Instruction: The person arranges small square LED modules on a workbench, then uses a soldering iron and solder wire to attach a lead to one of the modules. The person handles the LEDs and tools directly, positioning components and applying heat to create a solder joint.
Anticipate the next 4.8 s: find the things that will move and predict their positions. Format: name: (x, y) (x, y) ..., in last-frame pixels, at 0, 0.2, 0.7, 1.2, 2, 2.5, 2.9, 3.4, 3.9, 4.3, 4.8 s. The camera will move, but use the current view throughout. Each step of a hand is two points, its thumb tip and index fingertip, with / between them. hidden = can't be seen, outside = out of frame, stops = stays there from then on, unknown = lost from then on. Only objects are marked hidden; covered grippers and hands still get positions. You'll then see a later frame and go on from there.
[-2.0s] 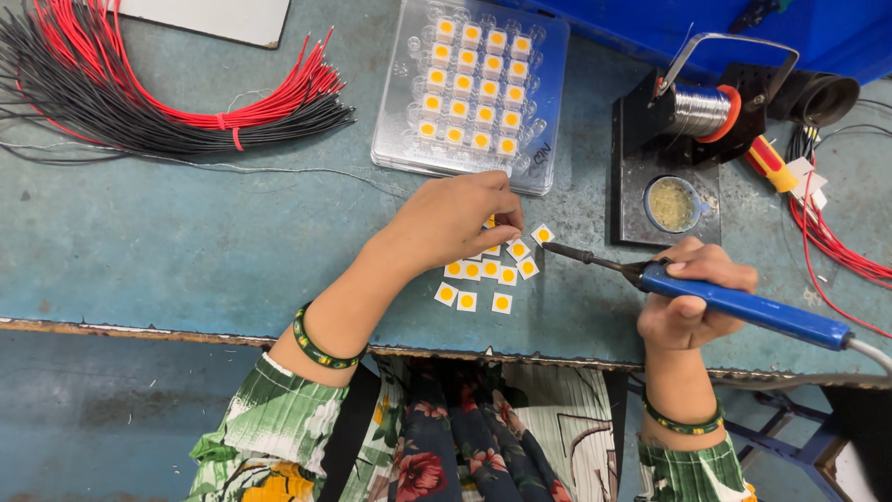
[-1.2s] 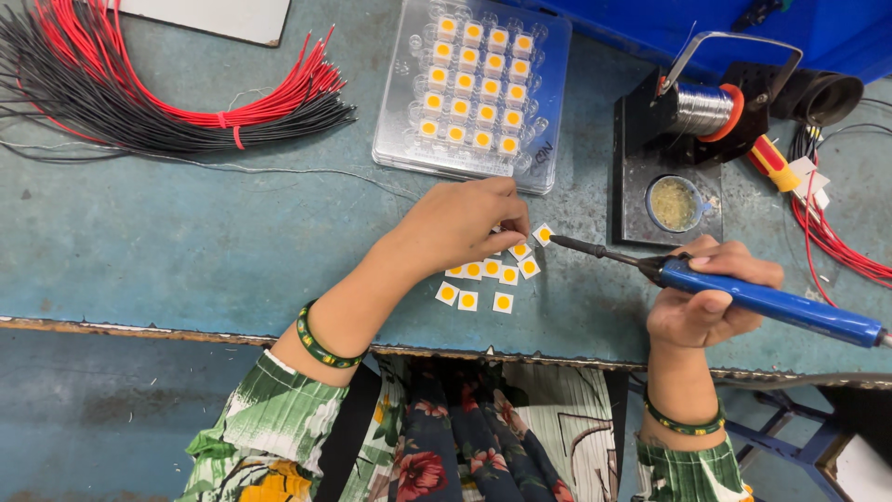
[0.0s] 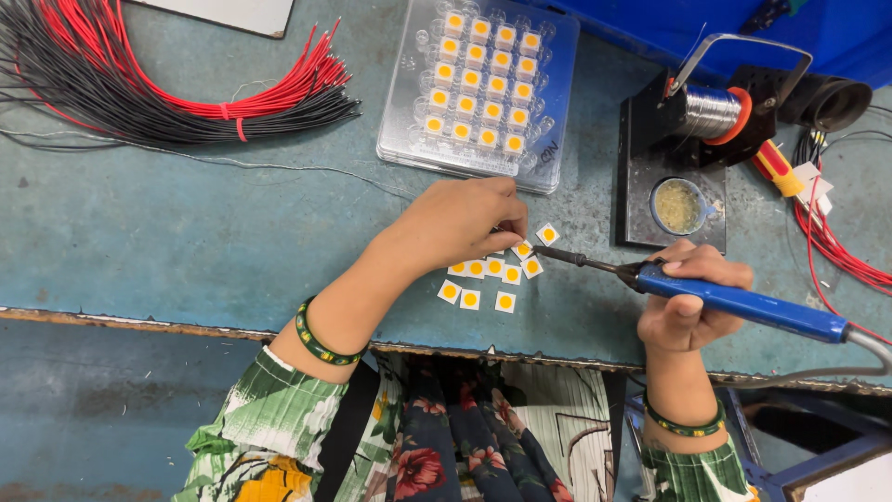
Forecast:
blue soldering iron: (704, 293) (703, 293) (717, 298) (722, 292) (721, 291) (717, 296) (707, 299) (692, 300) (708, 287) (708, 293) (704, 297)
left hand: (516, 244)/(511, 236) (516, 244)/(511, 235) (506, 229)/(502, 221) (497, 240)/(491, 232) (494, 236)/(487, 230) (508, 249)/(499, 243) (511, 249)/(504, 242) (507, 245)/(500, 240) (515, 245)/(509, 239) stops
right hand: (687, 310)/(691, 269) (685, 310)/(690, 269) (700, 316)/(711, 274) (715, 308)/(717, 267) (713, 310)/(717, 269) (708, 314)/(714, 271) (693, 319)/(700, 274) (676, 322)/(683, 275) (700, 304)/(701, 263) (700, 313)/(704, 269) (693, 319)/(703, 274)

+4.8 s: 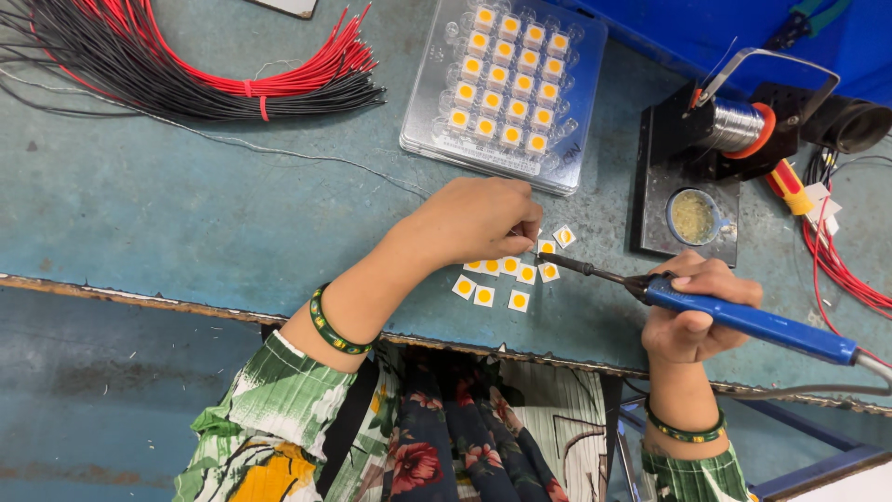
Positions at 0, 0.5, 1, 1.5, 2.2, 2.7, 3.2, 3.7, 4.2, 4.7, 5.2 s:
blue soldering iron: (708, 307) (736, 299) (706, 308) (661, 339) (757, 276) (729, 303) (720, 304) (715, 303) (762, 297) (726, 308) (713, 310)
left hand: (525, 244)/(519, 238) (522, 222)/(516, 215) (520, 222)/(514, 216) (521, 216)/(514, 210) (527, 222)/(526, 216) (530, 232)/(528, 226) (536, 235)/(533, 228) (536, 234)/(533, 228) (530, 225)/(532, 218) (524, 243)/(522, 236) (527, 245)/(524, 238)
right hand: (698, 328)/(707, 285) (743, 315)/(737, 275) (693, 330)/(701, 284) (633, 344)/(647, 301) (766, 295)/(751, 261) (724, 315)/(728, 277) (709, 320)/(716, 283) (700, 318)/(707, 281) (798, 311)/(769, 281) (725, 324)/(723, 283) (708, 328)/(710, 288)

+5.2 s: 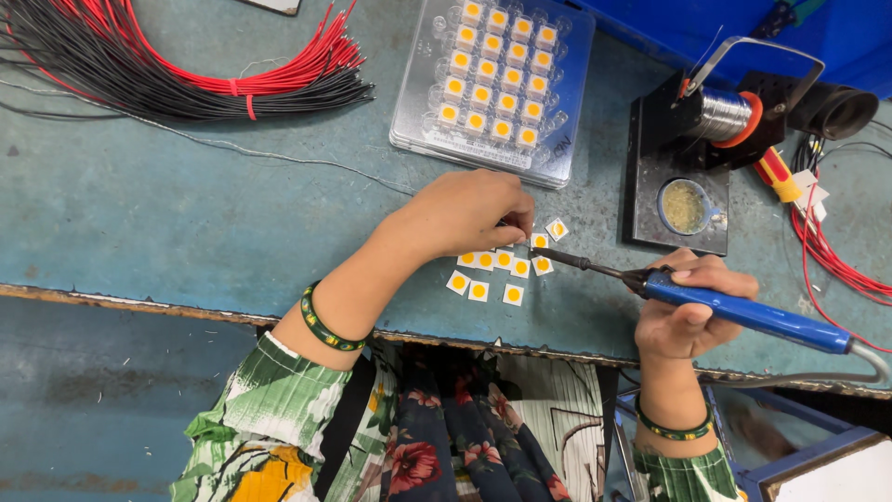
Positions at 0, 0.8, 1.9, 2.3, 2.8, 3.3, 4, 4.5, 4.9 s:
blue soldering iron: (704, 300) (741, 293) (739, 310) (739, 310) (726, 321) (720, 324) (721, 336) (716, 338) (713, 339)
thin silver solder wire: (262, 156) (258, 154) (281, 176) (285, 174) stops
left hand: (519, 240)/(516, 234) (514, 233)/(512, 227) (540, 266)/(538, 253) (545, 254)/(542, 244) (542, 253)/(537, 245) (543, 254)/(539, 246) (544, 249)/(541, 245) (538, 247)/(540, 246) (543, 246)/(545, 240)
right hand: (699, 318)/(701, 278) (764, 305)/(747, 271) (761, 316)/(752, 289) (768, 316)/(758, 291) (735, 331)/(728, 298) (726, 335)/(724, 306) (730, 349)/(730, 312) (720, 351)/(724, 314) (716, 353)/(722, 316)

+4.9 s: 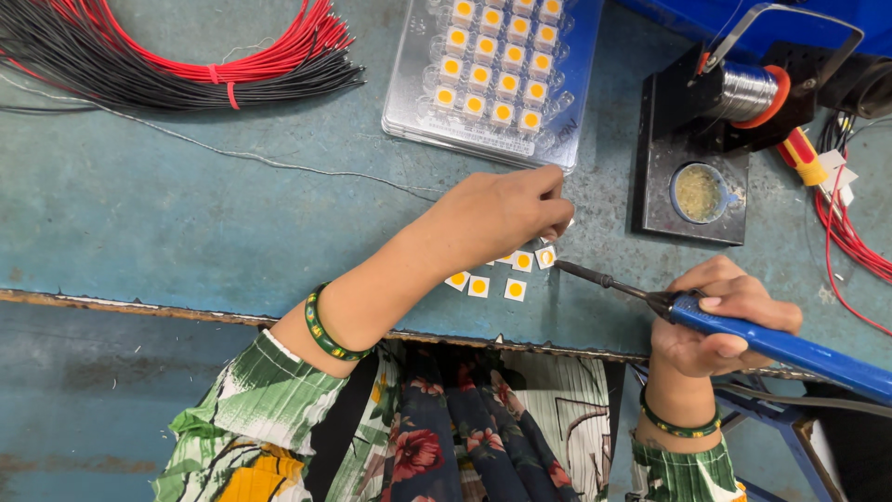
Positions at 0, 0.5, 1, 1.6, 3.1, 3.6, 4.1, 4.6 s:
blue soldering iron: (728, 328) (740, 317) (731, 305) (721, 311) (718, 265) (707, 268) (733, 274) (735, 277)
thin silver solder wire: (279, 166) (270, 162) (262, 157) (262, 156) (247, 146) (248, 144) (234, 143) (228, 143)
left hand: (548, 231)/(550, 226) (545, 211)/(541, 203) (533, 228)/(527, 217) (531, 228)/(525, 220) (529, 192)/(520, 184) (531, 191)/(521, 183) (514, 180)/(505, 176) (502, 186)/(497, 183)
right hand: (731, 343)/(738, 303) (765, 326)/(757, 293) (735, 323)/(738, 280) (715, 329)/(720, 284) (709, 278)/(711, 238) (692, 282)/(706, 244) (730, 282)/(740, 243) (735, 284)/(740, 246)

